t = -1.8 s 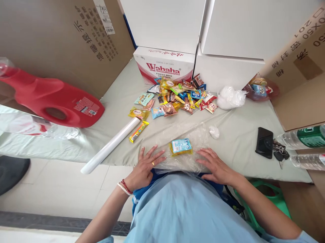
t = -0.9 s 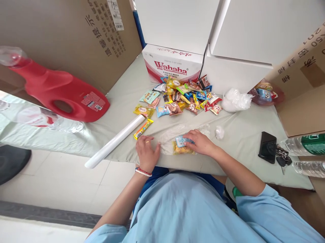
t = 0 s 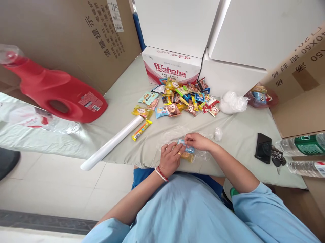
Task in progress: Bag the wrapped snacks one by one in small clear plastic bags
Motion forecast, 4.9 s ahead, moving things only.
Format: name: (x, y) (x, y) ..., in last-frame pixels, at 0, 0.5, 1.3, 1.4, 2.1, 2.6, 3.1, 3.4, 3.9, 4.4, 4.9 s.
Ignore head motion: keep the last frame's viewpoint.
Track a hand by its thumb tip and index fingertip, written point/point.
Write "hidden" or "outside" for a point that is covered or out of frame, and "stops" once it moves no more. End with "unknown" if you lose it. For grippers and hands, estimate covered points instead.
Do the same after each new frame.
blue and yellow snack packet: (187, 151) (188, 148) (178, 153) (178, 153) (182, 152) (186, 147) (186, 149) (185, 149) (181, 147) (189, 145) (254, 123)
clear plastic bag: (189, 148) (188, 148) (176, 149) (176, 150) (182, 152) (190, 146) (190, 149) (193, 150) (180, 147) (189, 145) (254, 123)
left hand: (178, 152)/(186, 147) (181, 150)/(188, 147) (178, 150)/(177, 129) (175, 151)/(180, 134) (168, 153)/(165, 147) (181, 154)/(185, 153) (181, 160)/(187, 151) (180, 159)/(188, 152) (169, 151)/(174, 146) (188, 160)/(193, 155) (173, 153)/(178, 147)
right hand: (186, 142)/(185, 143) (187, 138)/(188, 138) (181, 156)/(177, 158) (182, 156)/(176, 158) (184, 167)/(178, 162) (185, 158)/(179, 157) (198, 143)/(199, 139) (202, 145)/(203, 147) (183, 148)/(180, 149) (197, 150)/(192, 144) (255, 128)/(261, 123)

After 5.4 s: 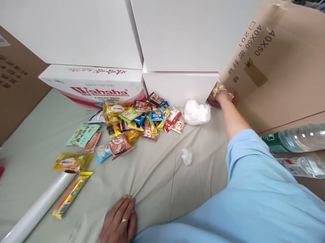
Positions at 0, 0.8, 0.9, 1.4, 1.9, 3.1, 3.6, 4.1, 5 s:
clear plastic bag: (187, 157) (177, 167) (158, 195) (154, 216) (147, 229) outside outside (137, 231) (142, 223)
left hand: (132, 210)/(139, 199) (134, 213)/(137, 204) (144, 210)/(147, 197) (132, 218)/(144, 204) (136, 214)/(138, 211) (130, 224)/(124, 226) (133, 229)/(133, 237) (104, 241)/outside (120, 191)/(128, 198)
right hand: (223, 83)/(218, 89) (179, 169)/(178, 167) (168, 186)/(165, 182) (168, 203)/(172, 197) (172, 219)/(173, 211) (157, 210)/(157, 197) (138, 234)/(143, 216) (186, 193)/(190, 190) (194, 200)/(195, 184)

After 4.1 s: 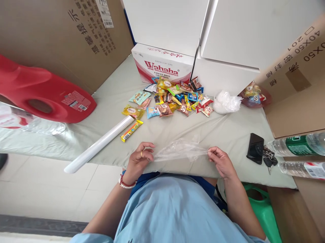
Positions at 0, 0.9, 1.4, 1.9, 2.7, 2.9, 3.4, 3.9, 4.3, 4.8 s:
clear plastic bag: (182, 150) (185, 148) (182, 150) (179, 156) stops
red and white snack packet: (204, 104) (204, 104) (204, 104) (204, 104) (204, 102) (205, 98) (201, 109) (173, 148) (175, 144) (172, 147)
left hand: (154, 156)/(154, 162) (163, 136)/(165, 143) (158, 135)/(150, 128) (168, 150)/(171, 140) (168, 151)/(171, 141) (168, 152)/(171, 142) (168, 151)/(171, 141) (167, 152)/(168, 137) (169, 152)/(168, 138) (166, 153)/(163, 138)
right hand: (209, 152)/(210, 153) (212, 160)/(213, 154) (195, 128)/(194, 129) (202, 112)/(201, 112) (205, 102)/(207, 107) (202, 97)/(209, 99) (198, 114)/(199, 106) (177, 154)/(172, 140) (176, 150)/(177, 138) (174, 154)/(170, 140)

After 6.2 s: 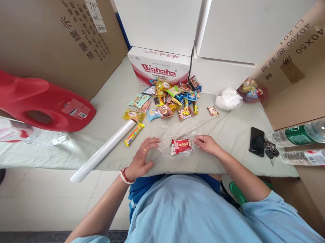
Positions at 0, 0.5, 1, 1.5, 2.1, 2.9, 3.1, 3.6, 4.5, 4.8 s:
clear plastic bag: (180, 142) (181, 143) (181, 141) (186, 143) (173, 147) (188, 145) (187, 146) (177, 142) (239, 121) (273, 87)
red and white snack packet: (181, 146) (181, 146) (181, 146) (183, 145) (177, 147) (183, 144) (181, 144) (177, 142) (238, 121) (273, 87)
left hand: (155, 158)/(160, 147) (163, 142)/(160, 149) (159, 152)/(163, 146) (178, 151)/(184, 144) (147, 142)/(151, 140) (182, 152)/(185, 144) (185, 155)/(188, 148) (171, 149)/(173, 139) (175, 152)/(180, 150) (165, 155)/(170, 151)
right hand: (194, 140)/(197, 145) (196, 139)/(200, 144) (181, 130)/(176, 125) (181, 131)/(181, 132) (177, 153)/(175, 152) (194, 147)/(188, 142) (199, 145)/(198, 144) (182, 139)/(177, 140) (246, 123)/(245, 121) (274, 81)/(274, 82)

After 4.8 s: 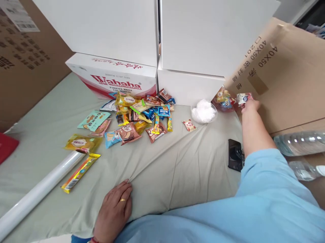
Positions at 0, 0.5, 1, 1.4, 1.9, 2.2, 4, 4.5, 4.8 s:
clear plastic bag: (244, 99) (227, 106) stops
red and white snack packet: (244, 99) (227, 106) stops
clear plastic bag: hidden hidden hidden (171, 159) (151, 188) (159, 190) (124, 186) (127, 212) (141, 194)
folded clear plastic bag: hidden hidden hidden (171, 159) (150, 189) (159, 182) (159, 173) stops
left hand: (127, 197)/(135, 189) (127, 196)/(134, 188) (127, 197)/(133, 191) (135, 190)/(137, 176) (137, 183)/(140, 183) (153, 207)/(153, 175) (114, 196)/(119, 194) (111, 202)/(125, 196) (106, 206)/(116, 189)
right hand: (244, 93)/(244, 93) (238, 102)/(239, 98) (221, 108)/(219, 105) (175, 154)/(174, 149) (169, 179)/(171, 176) (169, 185)/(171, 180) (211, 119)/(203, 116) (144, 194)/(146, 192) (147, 188)/(157, 185)

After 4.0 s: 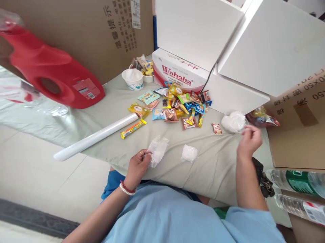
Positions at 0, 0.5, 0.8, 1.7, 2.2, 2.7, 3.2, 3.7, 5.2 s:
clear plastic bag: (157, 151) (160, 167) (173, 159) (168, 151) (167, 149) (171, 168) (165, 173) (165, 171) (178, 162)
left hand: (152, 153)/(152, 155) (156, 154)/(159, 157) (151, 155)/(153, 150) (157, 152)/(157, 156) (151, 148)/(154, 147) (165, 159)/(171, 144) (169, 161)/(171, 155) (167, 155)/(166, 155) (162, 149)/(160, 153)
right hand: (246, 126)/(238, 122) (175, 161)/(175, 161) (181, 156)/(185, 160) (183, 150)/(185, 148) (179, 151)/(180, 149) (175, 161)/(174, 161) (181, 159)/(179, 158) (182, 157)/(179, 156) (191, 153)/(192, 154)

